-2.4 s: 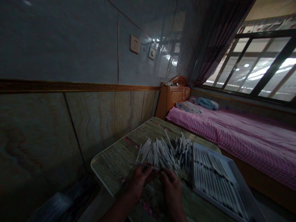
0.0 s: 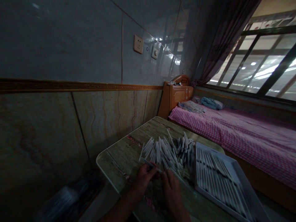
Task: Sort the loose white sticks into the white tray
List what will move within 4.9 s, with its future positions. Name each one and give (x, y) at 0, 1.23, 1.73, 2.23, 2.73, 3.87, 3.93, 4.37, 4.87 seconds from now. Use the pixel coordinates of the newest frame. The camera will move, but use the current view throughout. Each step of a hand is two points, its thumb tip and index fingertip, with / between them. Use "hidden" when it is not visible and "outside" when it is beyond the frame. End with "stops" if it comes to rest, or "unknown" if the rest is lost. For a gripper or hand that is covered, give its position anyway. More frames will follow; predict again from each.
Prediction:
white pen-like stick: (155, 167) (160, 166) (192, 161) (191, 162) (163, 157) (159, 161) (159, 161) (159, 164) (159, 167)
left hand: (159, 167)/(156, 167) (164, 172)/(162, 168) (183, 165)/(184, 166) (182, 164)/(183, 162) (152, 154)/(151, 152) (150, 155)/(149, 154) (151, 155)/(149, 154) (152, 157)/(150, 157) (153, 161)/(150, 160)
right hand: (166, 181)/(161, 174) (171, 171)/(165, 179) (193, 170)/(187, 175) (195, 169)/(188, 175) (175, 168)/(173, 164) (172, 171)/(170, 166) (172, 171)/(169, 166) (169, 171)/(166, 167) (167, 170)/(165, 178)

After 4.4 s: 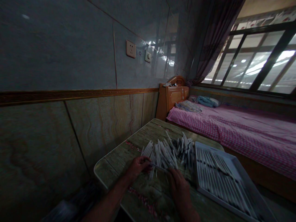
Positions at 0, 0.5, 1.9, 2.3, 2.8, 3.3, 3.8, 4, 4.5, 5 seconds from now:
white pen-like stick: (160, 168) (159, 171) (211, 159) hidden hidden hidden hidden hidden hidden hidden
white pen-like stick: hidden hidden hidden hidden (152, 166) (149, 164) (146, 158) (144, 156) stops
thin pen refill: hidden hidden hidden hidden hidden hidden hidden hidden (161, 176) (164, 170)
left hand: (151, 161)/(149, 161) (153, 165)/(150, 164) (150, 160)/(151, 161) (153, 165)/(153, 167) (156, 171)/(158, 172) (152, 161)/(152, 163) (148, 156)/(147, 158) (147, 156)/(145, 156) (145, 155)/(144, 156) (145, 154)/(143, 156)
right hand: (169, 174)/(166, 170) (168, 173)/(166, 182) (209, 165)/(209, 165) (188, 186)/(184, 185) (159, 177)/(156, 175) (173, 180)/(168, 178) (177, 185)/(171, 181) (178, 187)/(174, 182) (169, 187)/(163, 184) (169, 187)/(163, 184)

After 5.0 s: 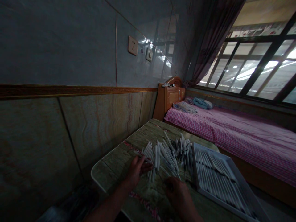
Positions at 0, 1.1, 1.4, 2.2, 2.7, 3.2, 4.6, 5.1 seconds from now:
white pen-like stick: (144, 158) (146, 159) (147, 160) (151, 164) (144, 156) (147, 158) (152, 164) (153, 165)
left hand: (146, 156)/(144, 158) (151, 160)/(147, 160) (152, 160)/(147, 160) (155, 165)/(152, 164) (143, 156)/(143, 156) (148, 158)/(146, 158) (155, 165)/(151, 164) (155, 164)/(151, 164)
right hand: (170, 189)/(164, 187) (169, 185)/(164, 183) (165, 186)/(162, 186) (165, 180)/(161, 181) (189, 178)/(184, 175) (189, 180)/(186, 181) (164, 171)/(163, 170) (163, 171)/(162, 172)

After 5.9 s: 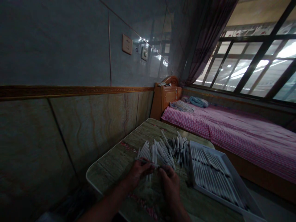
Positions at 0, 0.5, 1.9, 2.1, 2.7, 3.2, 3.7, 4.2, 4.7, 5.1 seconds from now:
right hand: (160, 169)/(159, 169) (161, 170)/(160, 169) (161, 169)/(160, 170) (160, 171)/(159, 172) (161, 168)/(160, 168) (162, 168)/(161, 168) (162, 169)/(160, 168) (161, 170)/(159, 170) (162, 169)/(160, 174) (162, 169)/(160, 175)

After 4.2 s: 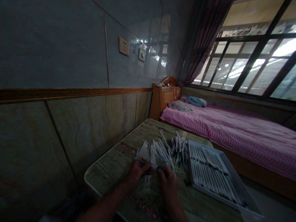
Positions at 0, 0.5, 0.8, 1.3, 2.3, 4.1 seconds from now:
white pen-like stick: (150, 165) (149, 165) (149, 165) (151, 165) (152, 168) (173, 159)
left hand: (151, 164)/(147, 165) (152, 164)/(148, 165) (152, 165)/(148, 166) (152, 165)/(148, 166) (153, 166)/(150, 167) (168, 163)/(170, 167)

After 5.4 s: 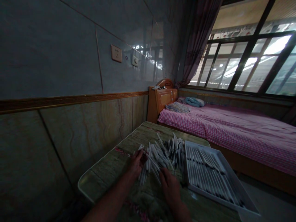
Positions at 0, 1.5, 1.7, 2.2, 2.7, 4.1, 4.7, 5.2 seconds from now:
white pen-like stick: (153, 162) (157, 164) (157, 164) (157, 164) (157, 164) (158, 163) (168, 158) (223, 168)
left hand: (145, 150)/(143, 152) (147, 160)/(149, 156) (146, 159)/(149, 156) (145, 158)/(148, 156) (146, 158)/(148, 157) (150, 153)/(152, 154) (148, 153)/(150, 149) (153, 162)/(155, 158)
right hand: (160, 173)/(158, 171) (166, 173)/(163, 170) (166, 173)/(164, 170) (167, 174)/(165, 170) (166, 173)/(164, 170) (165, 168)/(163, 178) (174, 164)/(173, 171) (227, 167)/(226, 172)

